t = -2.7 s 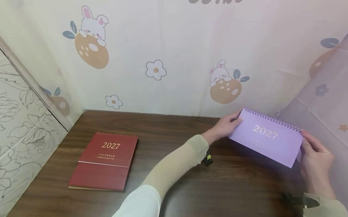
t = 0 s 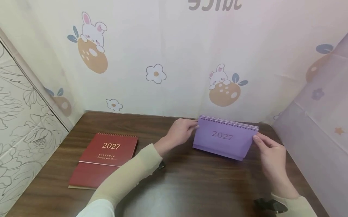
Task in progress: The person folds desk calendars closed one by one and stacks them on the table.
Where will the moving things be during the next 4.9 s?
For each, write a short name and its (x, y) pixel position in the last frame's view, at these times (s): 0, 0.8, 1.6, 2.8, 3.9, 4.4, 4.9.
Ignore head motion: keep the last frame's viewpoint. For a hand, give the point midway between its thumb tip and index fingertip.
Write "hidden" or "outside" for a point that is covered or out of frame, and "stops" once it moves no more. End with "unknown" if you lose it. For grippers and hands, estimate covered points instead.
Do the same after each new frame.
purple 2027 desk calendar: (223, 139) (188, 144) (182, 149) (182, 149) (182, 154) (181, 161) (181, 163)
left hand: (206, 125) (168, 134) (162, 143) (162, 153) (162, 149) (162, 154) (163, 158)
right hand: (261, 134) (222, 138) (215, 143) (213, 158) (215, 159) (212, 163) (210, 162)

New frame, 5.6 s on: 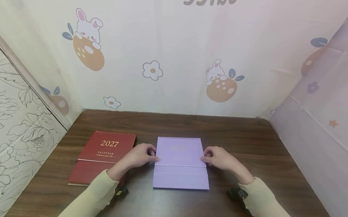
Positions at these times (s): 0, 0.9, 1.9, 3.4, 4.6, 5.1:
left hand: (162, 158) (160, 151) (169, 164) (170, 174) (161, 164) (160, 162)
right hand: (208, 160) (209, 154) (197, 162) (195, 174) (209, 167) (209, 166)

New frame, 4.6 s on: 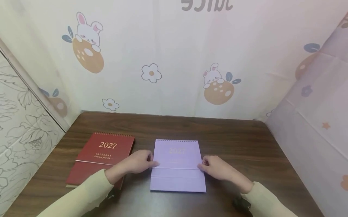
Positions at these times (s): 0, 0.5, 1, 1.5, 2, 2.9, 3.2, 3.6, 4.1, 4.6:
purple 2027 desk calendar: (178, 165) (177, 164) (175, 162) (166, 158) (145, 156) (120, 156) (115, 157) (110, 158) (104, 160) (104, 160)
left hand: (159, 165) (159, 163) (157, 162) (148, 155) (128, 152) (102, 150) (97, 151) (94, 150) (88, 150) (93, 150)
right hand: (207, 169) (206, 167) (205, 167) (196, 164) (175, 163) (149, 160) (143, 162) (137, 164) (131, 167) (135, 163)

